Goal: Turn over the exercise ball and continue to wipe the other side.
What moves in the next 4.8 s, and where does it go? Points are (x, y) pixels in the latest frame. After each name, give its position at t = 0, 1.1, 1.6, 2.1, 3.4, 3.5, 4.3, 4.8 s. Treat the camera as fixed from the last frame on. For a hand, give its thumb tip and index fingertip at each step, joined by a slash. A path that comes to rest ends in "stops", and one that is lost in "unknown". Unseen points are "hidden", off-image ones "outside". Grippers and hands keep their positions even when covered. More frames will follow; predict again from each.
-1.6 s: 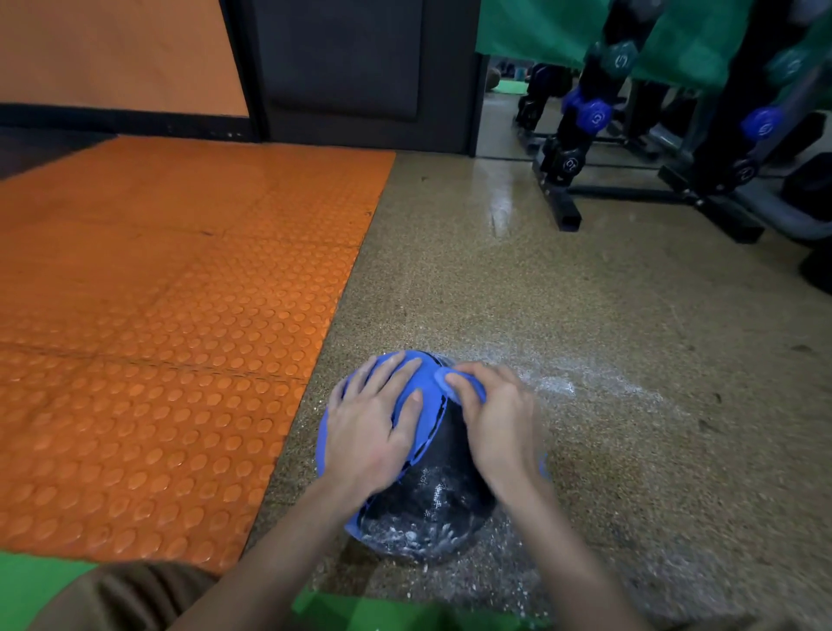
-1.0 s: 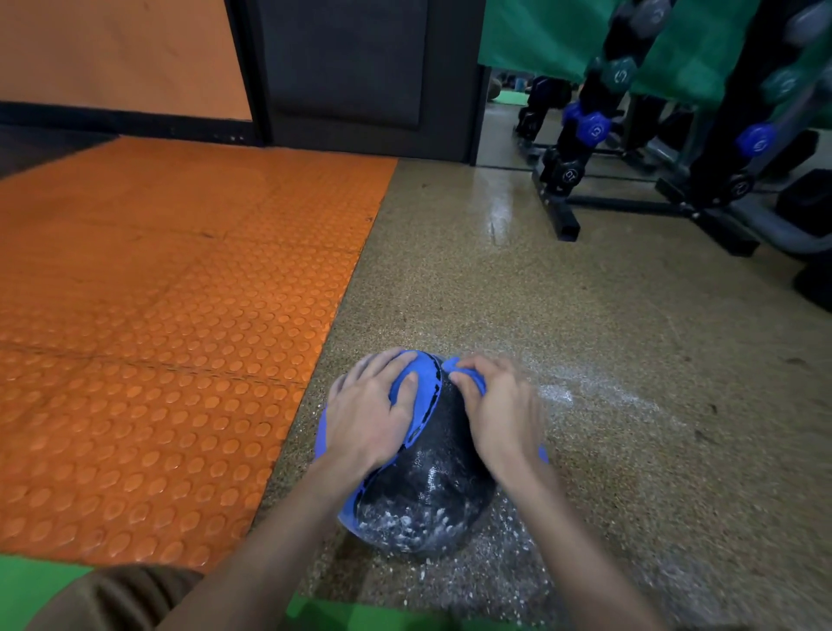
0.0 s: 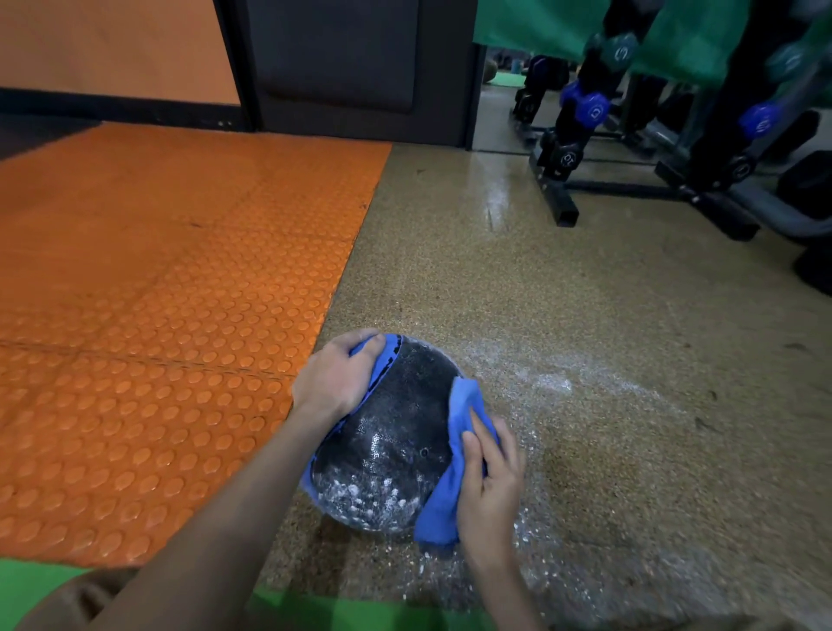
blue cleaning cloth: (454, 462) (442, 399) (449, 390) (479, 414) (520, 492) (496, 465) (420, 447) (446, 471)
left hand: (379, 329)/(378, 324) (378, 339)/(379, 328) (378, 348)/(389, 333) (387, 350)/(397, 335) (368, 332)/(378, 323) (359, 330)/(372, 322) (366, 326)/(381, 320) (380, 325)/(385, 318)
right hand: (474, 427)/(472, 400) (447, 391)/(436, 376) (459, 384)/(445, 377) (480, 401)/(471, 390) (541, 446)/(527, 433) (514, 415)/(499, 408) (423, 414)/(421, 403) (454, 433)/(450, 416)

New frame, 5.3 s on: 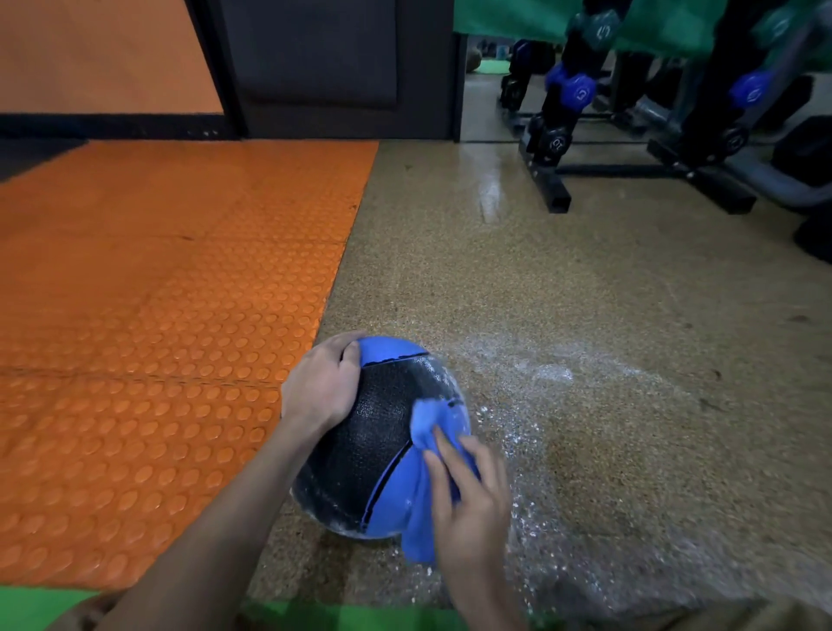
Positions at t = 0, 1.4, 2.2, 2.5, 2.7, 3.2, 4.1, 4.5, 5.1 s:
blue and black medicine ball: (380, 436) (355, 449) (349, 463) (351, 463) (352, 462) (351, 463) (351, 467) (347, 454) (349, 458)
blue cleaning cloth: (428, 471) (397, 420) (388, 508) (395, 441) (402, 507) (408, 475) (409, 459) (403, 504) (409, 461)
left hand: (350, 338)/(364, 326) (333, 349)/(333, 339) (317, 366)/(320, 350) (321, 370)/(325, 352) (320, 365)/(327, 346) (317, 365)/(328, 347) (373, 382)/(349, 354) (354, 356)/(337, 340) (352, 358)/(339, 344)
right hand: (426, 440)/(428, 417) (375, 343)/(375, 336) (383, 468)/(386, 446) (365, 362)/(368, 355) (405, 463)/(405, 441) (407, 421)/(407, 406) (404, 391)/(403, 386) (411, 443)/(409, 427) (402, 402)/(403, 395)

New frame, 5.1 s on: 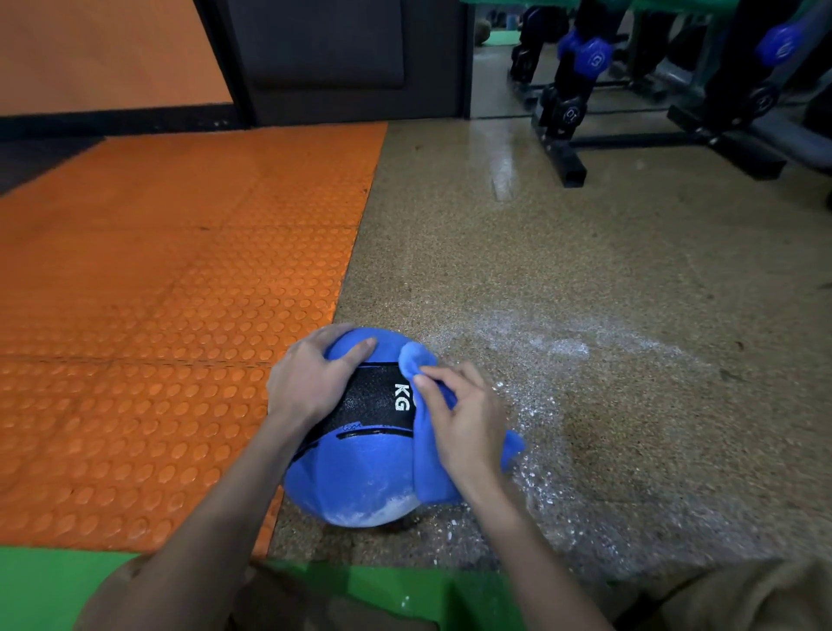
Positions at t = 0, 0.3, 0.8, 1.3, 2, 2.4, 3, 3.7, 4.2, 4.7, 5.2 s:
blue and black medicine ball: (369, 428) (371, 425) (369, 421) (374, 415) (404, 391) (401, 390) (429, 383) (443, 373) stops
blue cleaning cloth: (426, 429) (438, 419) (413, 442) (429, 427) (485, 410) (483, 425) (512, 376) (469, 412) (482, 397) (501, 380) (506, 391)
left hand: (369, 333)/(356, 321) (368, 328)/(353, 317) (370, 320)/(356, 315) (373, 323)/(356, 312) (412, 304)/(391, 291) (404, 299)/(384, 290) (443, 322)/(400, 300) (440, 308)/(418, 289) (429, 314)/(412, 292) (431, 317)/(412, 295) (433, 306)/(411, 290)
right hand: (418, 374)/(419, 367) (433, 355)/(432, 355) (413, 397)/(411, 390) (429, 371)/(429, 368) (495, 349)/(487, 353) (499, 365)/(490, 374) (501, 313)/(501, 320) (460, 358)/(463, 364) (480, 334)/(485, 336) (509, 324)/(515, 320) (513, 343)/(515, 340)

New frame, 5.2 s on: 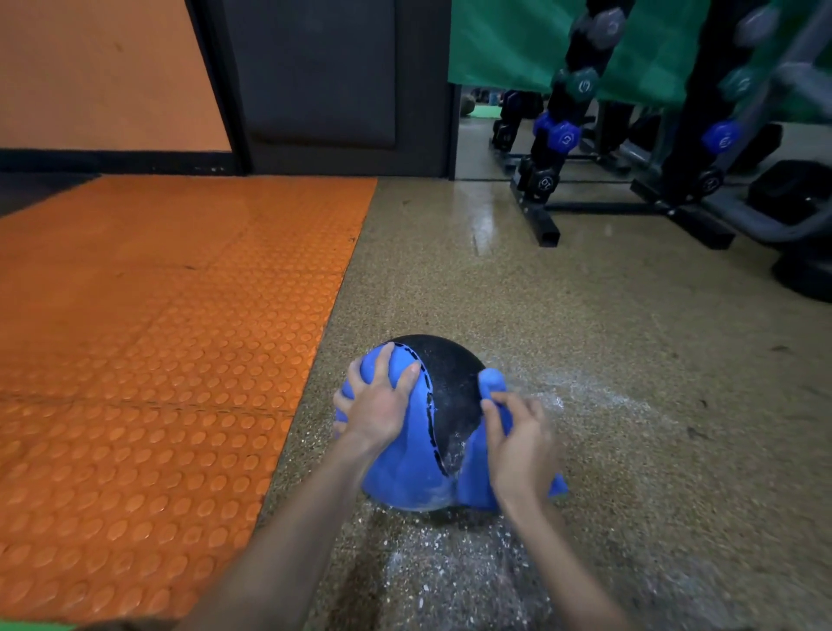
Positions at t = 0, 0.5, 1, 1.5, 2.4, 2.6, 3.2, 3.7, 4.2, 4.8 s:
blue and black medicine ball: (421, 423) (418, 422) (413, 431) (387, 446) (369, 448) (374, 451) (357, 482) (352, 480) stops
blue cleaning cloth: (482, 445) (447, 441) (481, 445) (452, 479) (443, 448) (415, 465) (394, 544) (382, 587) (357, 565) (445, 497)
left hand: (413, 358)/(392, 341) (404, 359)/(386, 341) (391, 377)/(381, 352) (392, 349)/(351, 350) (363, 364)/(329, 360) (373, 369)/(339, 358) (356, 378)/(324, 381) (339, 380)/(328, 376) (330, 380)/(324, 369) (341, 389)/(336, 371)
right hand: (489, 397)/(492, 394) (442, 388)/(444, 383) (480, 384)/(481, 378) (458, 411)/(454, 408) (444, 379)/(444, 376) (415, 397)/(415, 390) (382, 482)/(383, 477) (371, 499)/(374, 491) (350, 467)/(350, 468) (445, 420)/(442, 422)

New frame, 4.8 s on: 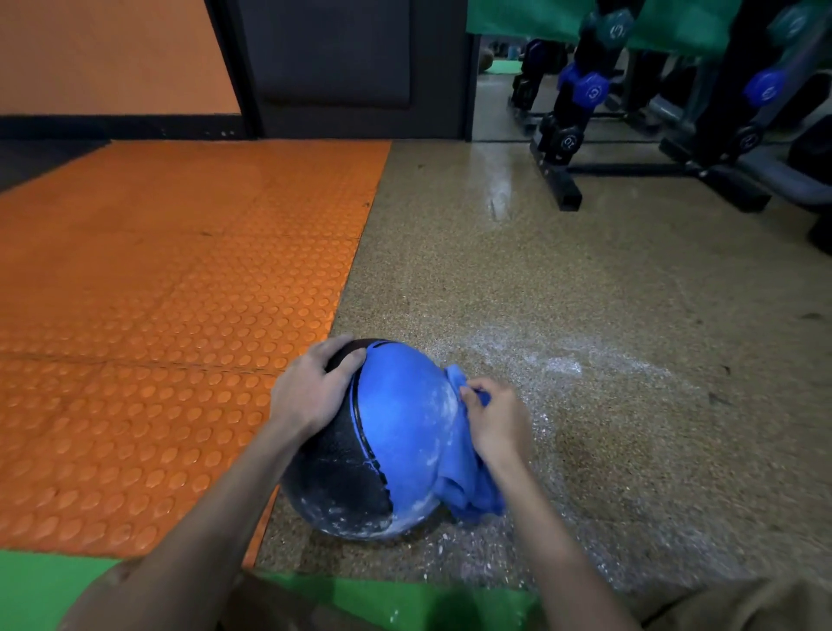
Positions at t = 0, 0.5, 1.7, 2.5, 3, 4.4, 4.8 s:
blue and black medicine ball: (372, 438) (368, 436) (376, 434) (380, 433) (393, 438) (463, 409) (488, 419)
blue cleaning cloth: (464, 453) (455, 436) (448, 433) (414, 497) (473, 462) (548, 405) (536, 351)
left hand: (363, 347)/(357, 331) (363, 341)/(356, 328) (374, 337)/(363, 326) (376, 338)/(369, 326) (406, 361)/(375, 333) (423, 329)/(424, 328) (466, 327)/(468, 316)
right hand: (465, 380)/(462, 382) (447, 373)/(444, 377) (453, 373)/(454, 369) (422, 438)/(426, 431) (477, 396)/(478, 391) (537, 340)/(535, 338) (540, 358)/(533, 353)

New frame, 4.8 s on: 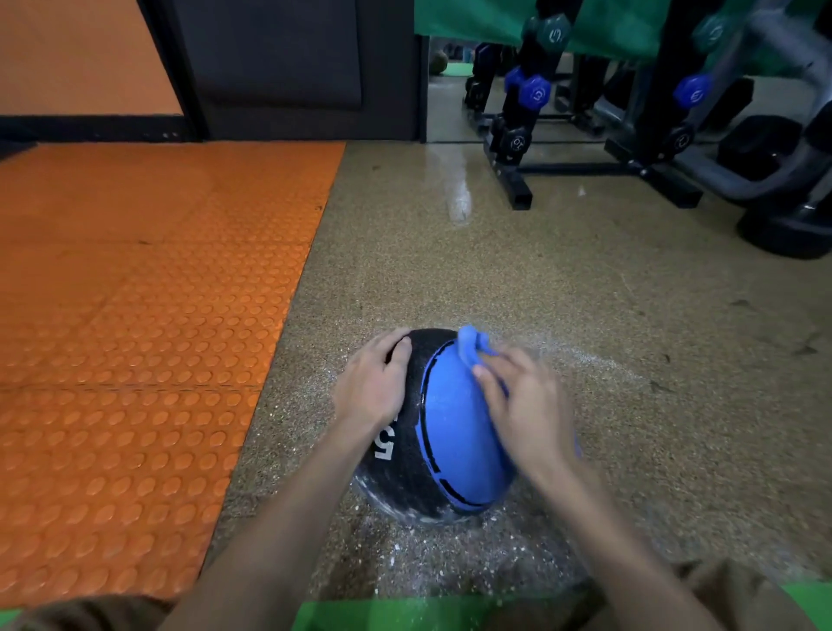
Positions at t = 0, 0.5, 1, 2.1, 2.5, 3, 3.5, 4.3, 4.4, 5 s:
blue and black medicine ball: (432, 425) (434, 425) (393, 431) (381, 441) (380, 449) (381, 449) (381, 448) (379, 441) (375, 441) (354, 446)
blue cleaning cloth: (474, 354) (448, 420) (412, 457) (450, 428) (387, 400) (388, 400) (456, 432) (442, 418) (418, 394) (399, 417)
left hand: (405, 333)/(410, 320) (389, 335)/(395, 320) (361, 332)/(346, 348) (340, 360)/(333, 340) (345, 381)/(338, 350) (337, 379)/(342, 349) (335, 367)/(343, 345) (330, 360)/(335, 338) (328, 360)/(333, 338) (291, 373)/(309, 352)
right hand: (477, 361)/(473, 355) (448, 389)/(446, 373) (415, 416)/(414, 396) (453, 369)/(455, 359) (373, 341)/(376, 335) (374, 343)/(374, 340) (477, 358)/(484, 345) (431, 350)/(434, 349) (403, 375)/(412, 367) (379, 429)/(385, 405)

